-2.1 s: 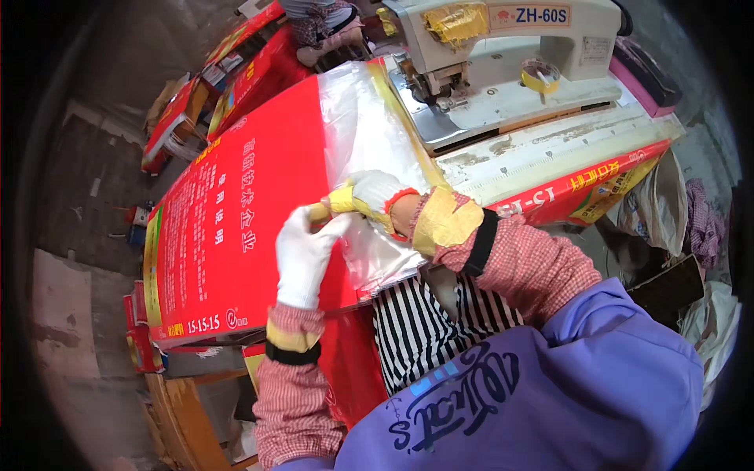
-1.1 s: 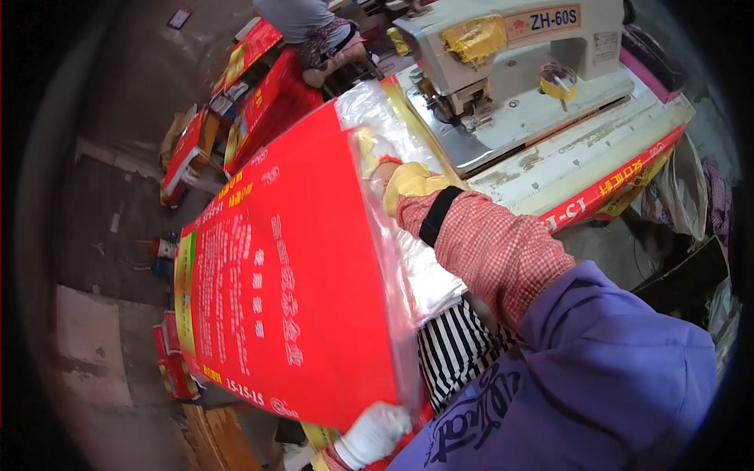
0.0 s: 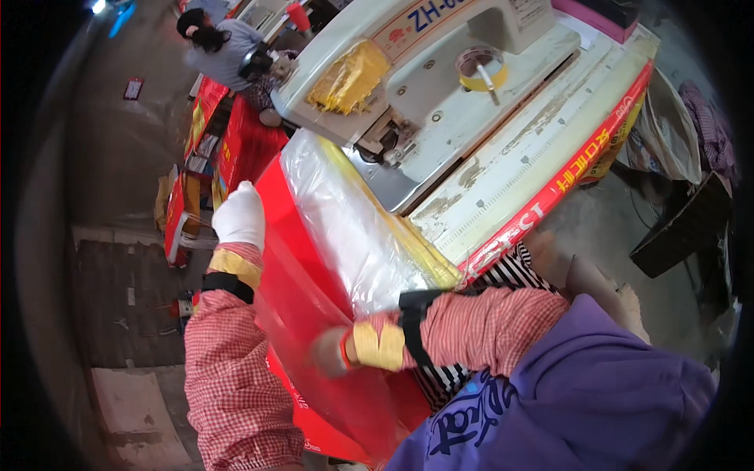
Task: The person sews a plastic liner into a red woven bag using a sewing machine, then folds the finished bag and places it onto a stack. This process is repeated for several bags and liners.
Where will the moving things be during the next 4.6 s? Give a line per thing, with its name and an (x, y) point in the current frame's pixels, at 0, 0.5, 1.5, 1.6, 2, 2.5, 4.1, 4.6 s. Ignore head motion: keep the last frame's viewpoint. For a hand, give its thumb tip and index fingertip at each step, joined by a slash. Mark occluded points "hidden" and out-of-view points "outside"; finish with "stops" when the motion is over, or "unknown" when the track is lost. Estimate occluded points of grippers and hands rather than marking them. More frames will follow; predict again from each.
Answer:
red woven bag with plastic liner: (306, 324) (320, 334) (322, 356) (329, 355) (395, 303) (387, 302) (348, 254) (343, 250)
left hand: (243, 197)/(240, 194) (139, 148)/(138, 153) (171, 125)/(172, 136) (199, 116)/(196, 119) (342, 161)/(344, 158) (352, 170)/(355, 165) (334, 393)/(291, 354) (419, 429)/(411, 423)
right hand: (318, 371)/(311, 364) (423, 320)/(437, 306) (349, 325)/(340, 300) (344, 326)/(335, 298) (528, 313)/(519, 291) (532, 324)/(531, 316) (431, 204)/(416, 211) (417, 252)/(421, 244)

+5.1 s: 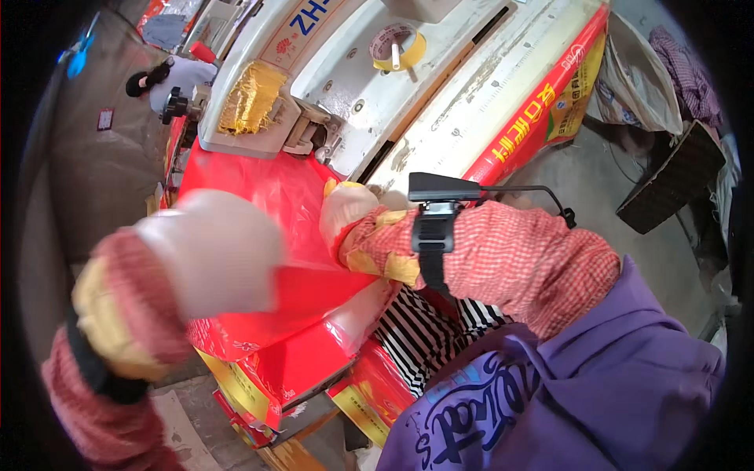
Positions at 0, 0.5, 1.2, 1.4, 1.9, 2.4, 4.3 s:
red woven bag with plastic liner: (283, 241) (294, 219) (262, 207) (238, 172) (251, 199) (218, 216) (413, 392)
left hand: (271, 300)/(262, 278) (274, 248)/(260, 218) (432, 312)/(446, 288) (369, 270)/(374, 246) (414, 288)/(407, 288) (310, 160)/(307, 164) (454, 452)/(456, 446)
right hand: (326, 207)/(335, 210) (345, 200)/(349, 192) (350, 173)/(358, 165) (341, 183)/(347, 179) (367, 180)/(371, 166) (343, 204)/(334, 170) (385, 315)/(389, 309)

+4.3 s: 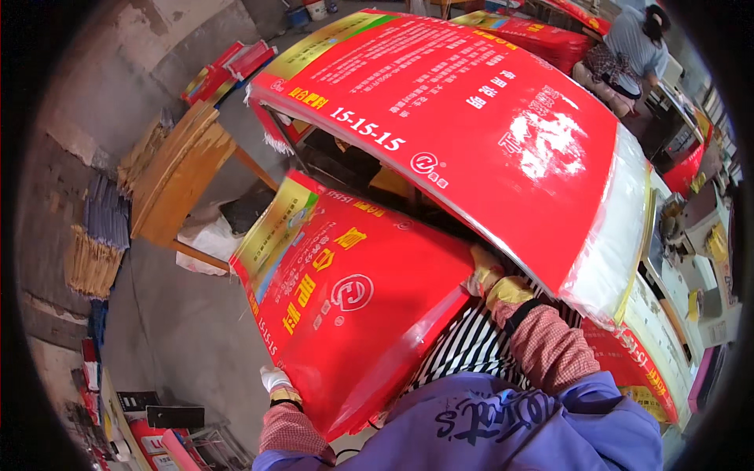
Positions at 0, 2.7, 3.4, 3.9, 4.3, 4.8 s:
red woven bag with plastic liner: (348, 300) (435, 346) stops
red woven bag with plastic liner: (471, 135) (457, 135) (443, 162) (477, 150) (491, 167) (475, 172)
left hand: (270, 364)/(276, 362) (476, 351)/(482, 353) (622, 179)/(620, 180) (685, 85)/(679, 77) unknown
right hand: (461, 258)/(464, 259) (611, 151)/(595, 150) (589, 200)/(589, 168) (525, 327)/(526, 317) (624, 305)/(627, 304) (623, 297)/(618, 276)

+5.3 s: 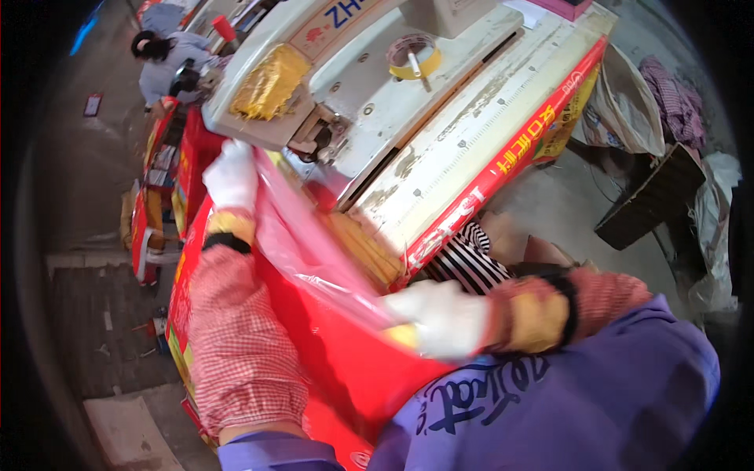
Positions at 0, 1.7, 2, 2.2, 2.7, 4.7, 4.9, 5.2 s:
red woven bag with plastic liner: (318, 330) (328, 294) (283, 269) (300, 283) (310, 284) (261, 220) (219, 207) (181, 205)
left hand: (242, 150)/(238, 140) (400, 266)/(404, 219) (339, 379)/(310, 313) (353, 385)/(319, 323) (438, 417)/(430, 412) (340, 335)/(332, 329) (389, 285)/(380, 282) (291, 186)/(293, 193)
right hand: (389, 334)/(380, 317) (398, 149)/(398, 153) (333, 195)/(328, 196) (346, 193)/(342, 201) (369, 252)/(364, 224) (350, 209)/(347, 197) (333, 193)/(337, 188) (312, 222)/(305, 188)

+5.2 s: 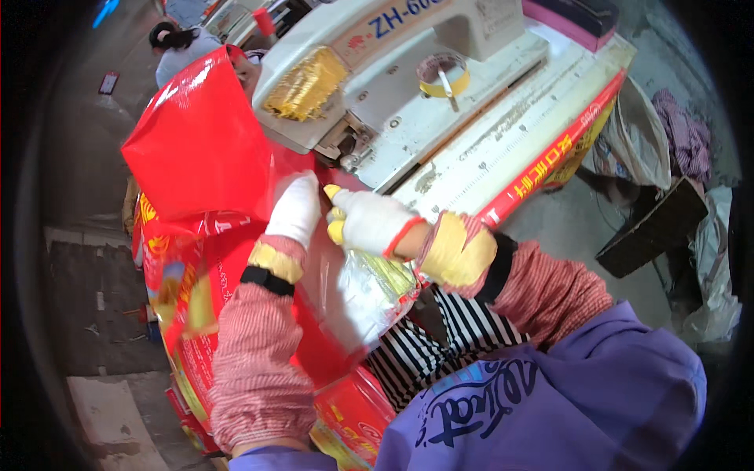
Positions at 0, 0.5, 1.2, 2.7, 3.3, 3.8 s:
red woven bag with plastic liner: (212, 188) (155, 271) (231, 370) (372, 439) (328, 428) (328, 428)
red woven bag with plastic liner: hidden (280, 326) (280, 326) (280, 326) (280, 326) (258, 295)
left hand: (319, 188)/(321, 195) (172, 399)/(159, 385) (182, 440)/(165, 433) outside (329, 335)/(313, 328) (339, 317)/(328, 309)
right hand: (338, 226)/(333, 192) (275, 305)/(268, 296) (384, 437)/(351, 424) (368, 319)/(357, 323) (384, 396)/(387, 401) (341, 247)/(338, 245)

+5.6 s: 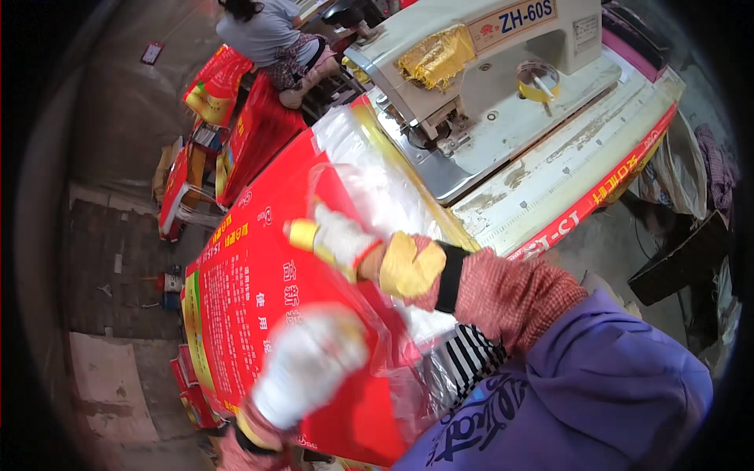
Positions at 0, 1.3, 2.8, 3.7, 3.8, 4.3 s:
red woven bag with plastic liner: (289, 294) (315, 307) (370, 318) (351, 279) (344, 295) (307, 239)
left hand: (352, 349)/(350, 329) (212, 65)/(211, 65) (385, 149)/(394, 148) (340, 112)/(338, 108) (437, 157)/(436, 147) (489, 261)/(448, 246)
right hand: (308, 221)/(311, 203) (478, 311)/(469, 296) (566, 313)/(553, 295) (438, 185)/(437, 182) (443, 183)/(437, 177) (474, 180)/(469, 181)

